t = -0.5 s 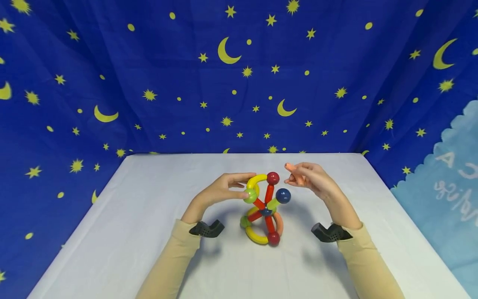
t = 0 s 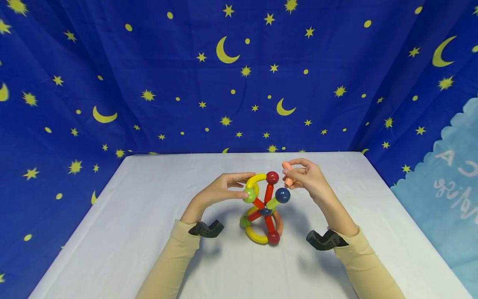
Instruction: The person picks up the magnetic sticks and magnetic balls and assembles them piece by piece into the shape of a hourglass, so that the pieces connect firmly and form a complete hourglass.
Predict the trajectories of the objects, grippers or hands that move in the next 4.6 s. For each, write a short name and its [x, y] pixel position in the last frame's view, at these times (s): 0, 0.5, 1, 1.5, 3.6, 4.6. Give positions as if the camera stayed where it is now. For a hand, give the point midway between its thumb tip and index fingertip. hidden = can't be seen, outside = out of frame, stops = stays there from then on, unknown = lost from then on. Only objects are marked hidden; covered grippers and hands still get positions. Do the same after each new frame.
pink curved magnetic stick: [288, 173] [289, 177] [288, 183] [284, 183] [270, 173] [271, 172]
yellow curved magnetic stick: hidden hidden hidden hidden [281, 191] [292, 203]
right hand: [283, 169] [281, 172] [278, 181] [274, 179] [276, 187] [290, 189]

